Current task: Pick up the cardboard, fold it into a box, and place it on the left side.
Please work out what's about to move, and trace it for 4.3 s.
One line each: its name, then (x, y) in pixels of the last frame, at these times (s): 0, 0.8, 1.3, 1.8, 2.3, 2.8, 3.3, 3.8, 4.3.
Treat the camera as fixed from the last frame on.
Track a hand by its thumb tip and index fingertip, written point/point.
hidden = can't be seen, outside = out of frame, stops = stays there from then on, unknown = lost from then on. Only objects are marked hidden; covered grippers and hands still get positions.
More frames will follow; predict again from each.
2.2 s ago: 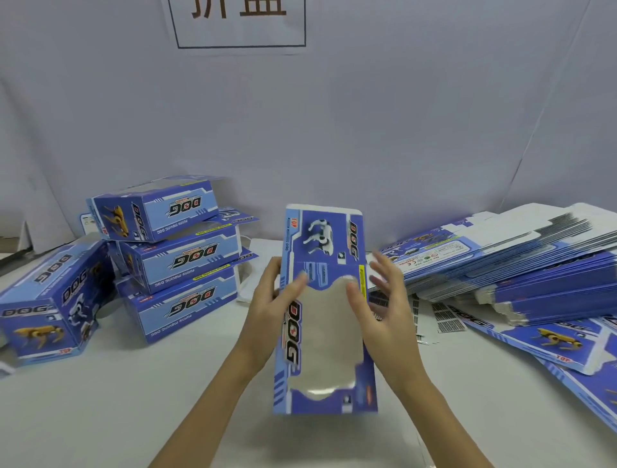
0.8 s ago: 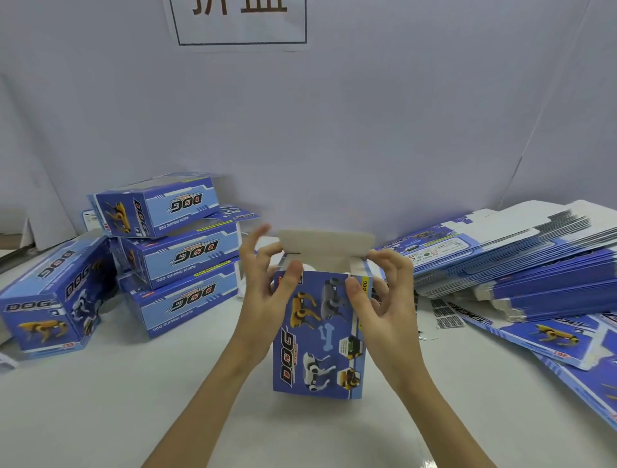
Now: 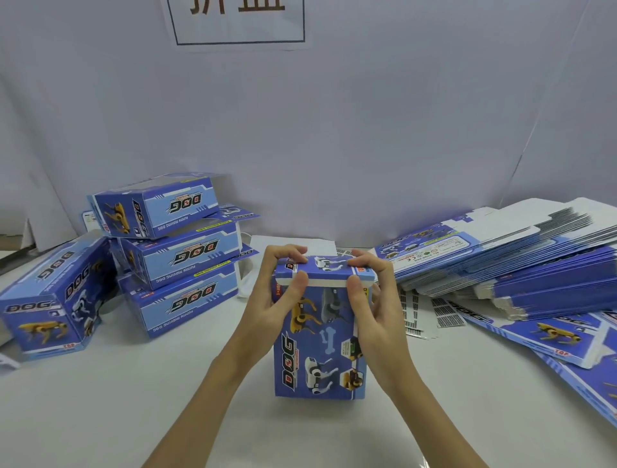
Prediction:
blue DOG toy box: (323, 328) (291, 283) (305, 314) (294, 293) (291, 275) (281, 163) (5, 241) stops
left hand: (303, 263)/(302, 254) (332, 324)/(298, 236) (347, 355)/(345, 269) (273, 252)/(299, 253) (274, 251)/(255, 232) (235, 259)/(273, 272) (242, 262)/(280, 284) (249, 266)/(282, 288) (259, 271)/(286, 291)
right hand: (352, 277)/(351, 261) (344, 287)/(350, 265) (359, 278)/(359, 245) (360, 268)/(347, 256) (329, 309)/(336, 261) (300, 185)/(309, 191) (353, 296)/(347, 266) (378, 289)/(368, 288) (364, 286)/(371, 290)

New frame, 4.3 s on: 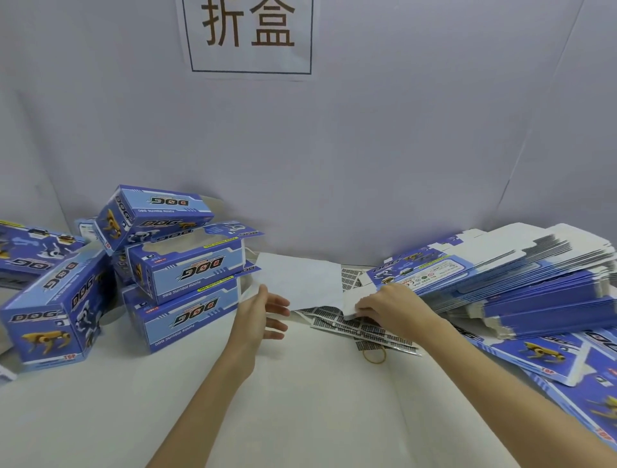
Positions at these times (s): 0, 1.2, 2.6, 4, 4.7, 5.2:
blue DOG cardboard carton: (429, 269) (334, 223) (252, 259) (304, 288) (315, 334) (315, 372)
flat blue cardboard blank: hidden (373, 290) (339, 264) (335, 274) stops
left hand: (262, 286)/(287, 306) (300, 293)/(277, 267) (226, 280)/(231, 255) (276, 278)/(275, 265) (300, 306)/(292, 289) (311, 332)/(303, 290)
right hand: (361, 302)/(368, 307) (388, 202)/(382, 199) (383, 316)/(354, 291) (342, 306)/(366, 268) (362, 289)/(348, 295) (372, 294)/(358, 309)

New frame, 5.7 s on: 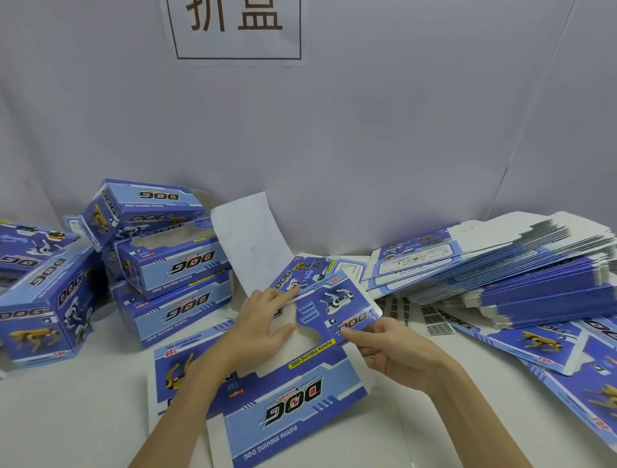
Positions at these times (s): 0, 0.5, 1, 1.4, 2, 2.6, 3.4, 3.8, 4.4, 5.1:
blue DOG cardboard carton: (280, 367) (286, 361) (290, 363) (291, 361) (312, 308) (322, 301) (308, 264) (299, 297) (315, 318) (312, 288)
left hand: (294, 320)/(297, 282) (333, 376)/(316, 287) (314, 336)/(311, 289) (335, 377)/(332, 294) (324, 335)/(319, 279) (322, 324)/(310, 285) (264, 257)/(272, 258) (267, 255)/(281, 256) (294, 278)/(282, 259) (287, 273)/(307, 280)
right hand: (341, 328)/(335, 331) (346, 318)/(341, 317) (342, 318)/(339, 316) (344, 301)/(337, 302) (348, 309)/(336, 304) (349, 302)/(346, 289) (329, 291)/(342, 255) (329, 300)/(330, 273) (336, 299)/(334, 279) (343, 292)/(315, 296)

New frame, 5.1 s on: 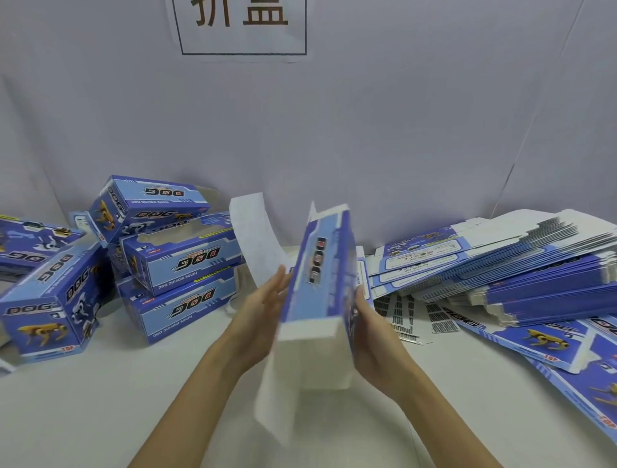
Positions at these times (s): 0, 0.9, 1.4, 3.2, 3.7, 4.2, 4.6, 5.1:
blue DOG cardboard carton: (318, 285) (315, 315) (314, 321) (330, 331) (308, 340) (316, 352) (315, 346) (319, 363)
left hand: (293, 270)/(312, 277) (289, 269)/(291, 252) (289, 280)/(295, 262) (296, 281)/(297, 280) (283, 273)/(300, 281) (300, 284)/(301, 296) (298, 273)/(295, 270) (313, 293)/(311, 295)
right hand: (349, 289)/(320, 293) (331, 298)/(347, 272) (333, 297)/(357, 257) unknown

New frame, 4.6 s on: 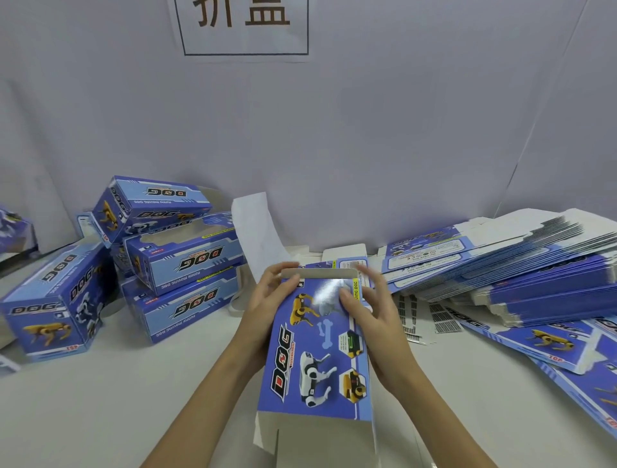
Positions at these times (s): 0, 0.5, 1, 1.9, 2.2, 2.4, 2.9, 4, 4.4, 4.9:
blue DOG cardboard carton: (317, 345) (321, 362) (315, 360) (300, 281) (284, 294) (284, 295) (288, 295) (292, 299) (297, 302) (300, 307)
left hand: (300, 273)/(297, 270) (316, 293)/(313, 295) (304, 273)/(313, 285) (322, 320)/(305, 249) (344, 332)/(317, 247) (347, 327)/(312, 246) (356, 322)/(320, 248) (355, 331)/(329, 256) (360, 335)/(331, 259) (363, 337)/(336, 263)
right hand: (343, 289)/(351, 266) (345, 286)/(337, 296) (351, 287)/(338, 288) (353, 290)/(360, 250) (332, 311)/(344, 258) (334, 290)/(350, 252) (350, 289)/(356, 251) (351, 285)/(352, 252) (351, 283)/(351, 252) (333, 294)/(357, 249)

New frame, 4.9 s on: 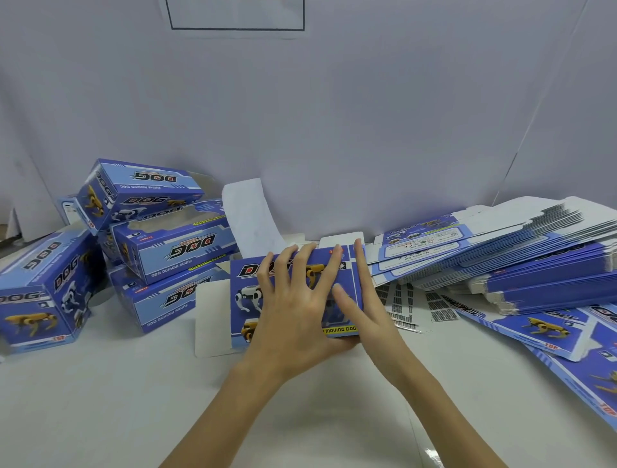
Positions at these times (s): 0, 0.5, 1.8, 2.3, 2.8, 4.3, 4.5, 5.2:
blue DOG cardboard carton: (295, 296) (278, 285) (307, 270) (289, 270) (333, 297) (302, 310) (300, 323) (326, 328)
left hand: (360, 326)/(333, 251) (333, 294)/(305, 236) (352, 316)/(316, 232) (266, 260)/(266, 242) (318, 270)/(294, 227) (281, 238)/(294, 246) (298, 256)/(294, 245) (318, 271)/(288, 233)
right hand: (330, 282)/(355, 236) (321, 297)/(340, 256) (330, 298)/(358, 247) (300, 325)/(307, 270) (360, 278)/(379, 236) (338, 290)/(314, 297) (356, 270)/(361, 244) (351, 270)/(367, 237)

